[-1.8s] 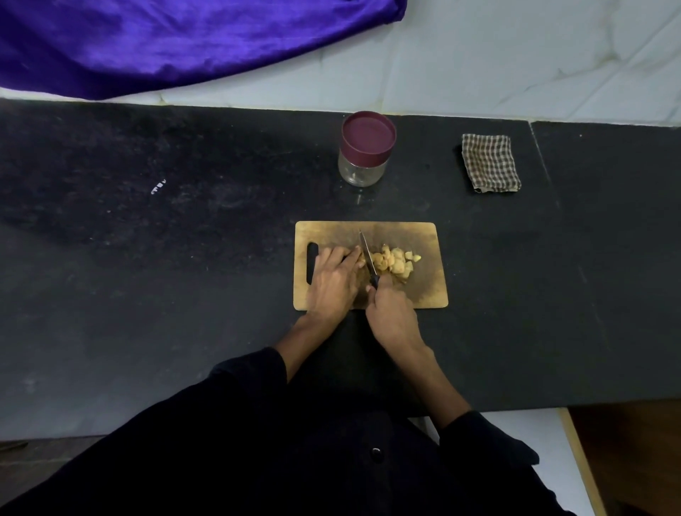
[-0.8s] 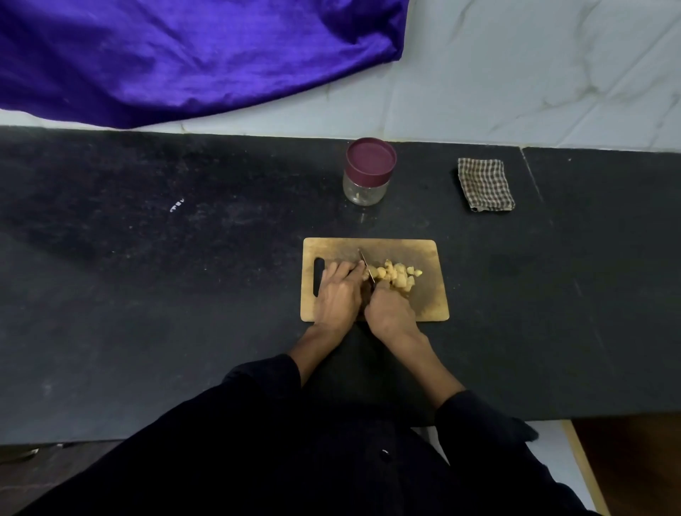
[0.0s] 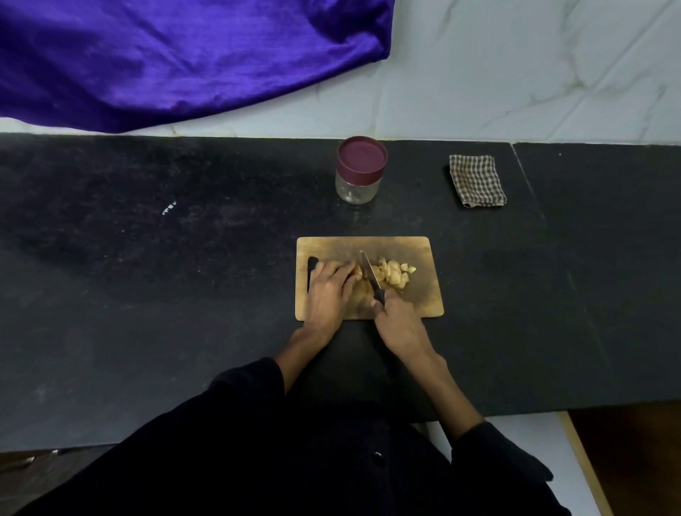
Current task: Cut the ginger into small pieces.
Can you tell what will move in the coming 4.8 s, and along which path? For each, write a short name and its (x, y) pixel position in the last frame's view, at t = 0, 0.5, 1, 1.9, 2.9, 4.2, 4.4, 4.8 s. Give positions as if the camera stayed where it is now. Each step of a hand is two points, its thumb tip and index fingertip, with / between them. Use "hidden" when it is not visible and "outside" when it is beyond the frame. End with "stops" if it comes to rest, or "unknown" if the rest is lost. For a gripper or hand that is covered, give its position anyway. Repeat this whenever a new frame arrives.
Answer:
left hand: (351, 278)/(350, 263) (352, 275)/(350, 267) (351, 275)/(351, 267) (351, 276)/(352, 268) (344, 266)/(348, 257) (353, 274)/(348, 264) stops

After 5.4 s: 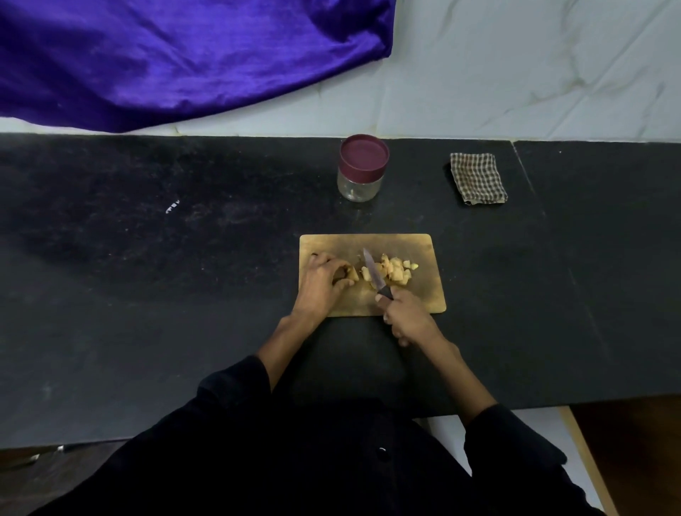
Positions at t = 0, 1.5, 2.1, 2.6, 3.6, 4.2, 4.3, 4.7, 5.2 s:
black-handled knife: (376, 276) (361, 277) (361, 275) (359, 275) (358, 272) (369, 278) (366, 276) (360, 275) (359, 276)
right hand: (380, 294)/(377, 296) (362, 300)/(367, 302) (361, 300)/(365, 300) (362, 300)/(365, 300) (366, 303)/(368, 297) (366, 300)/(369, 301) (365, 299)/(368, 301) stops

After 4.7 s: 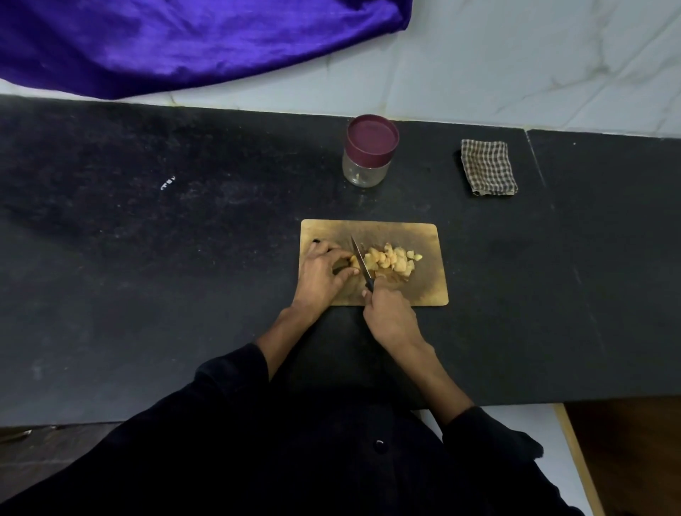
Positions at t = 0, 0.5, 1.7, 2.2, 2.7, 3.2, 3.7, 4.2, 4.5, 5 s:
black-handled knife: (363, 265) (361, 266) (363, 268) (361, 267) (359, 268) (359, 269) (378, 263) (373, 270) stops
left hand: (353, 269)/(347, 254) (352, 270)/(347, 256) (351, 271)/(346, 256) (352, 270)/(346, 255) (353, 271)/(347, 258) (350, 271)/(345, 257) (354, 265)/(348, 259) (349, 253)/(349, 251) (351, 261)/(349, 246) (356, 268)/(351, 256)

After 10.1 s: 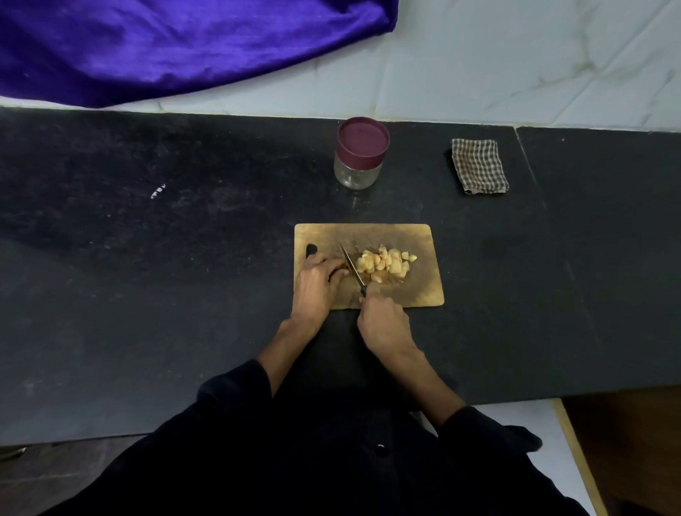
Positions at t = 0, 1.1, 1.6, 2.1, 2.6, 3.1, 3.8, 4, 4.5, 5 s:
black-handled knife: (355, 271) (363, 273) (369, 273) (366, 273) (363, 272) (360, 269) stops

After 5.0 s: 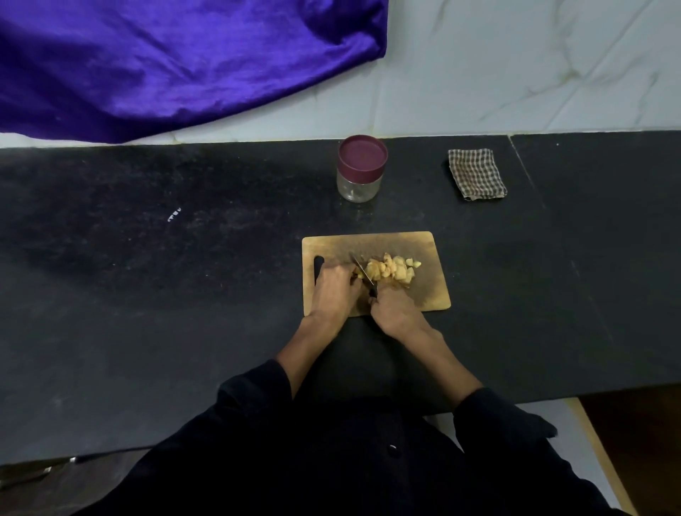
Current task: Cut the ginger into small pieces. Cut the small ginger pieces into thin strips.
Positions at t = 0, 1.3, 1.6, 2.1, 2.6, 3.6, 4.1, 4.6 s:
black-handled knife: (365, 276) (381, 279) (388, 274) (399, 292) (422, 283) (411, 286) (380, 277) (385, 272)
pile of cut ginger pieces: (393, 269) (393, 269) (393, 269) (393, 269) (393, 269) (380, 274) (357, 271) (356, 270)
left hand: (354, 278)/(357, 276) (351, 268)/(355, 260) (352, 272)/(356, 261) (360, 276)/(377, 260) (361, 266)/(378, 241) (382, 319)/(385, 300) (351, 303)/(362, 277) (354, 308)/(365, 289)
right hand: (372, 298)/(371, 301) (382, 297)/(384, 294) (388, 292)/(384, 295) (400, 299)/(401, 293) (429, 295)/(426, 295) (408, 309)/(409, 285) (379, 297)/(380, 270) (390, 292)/(386, 267)

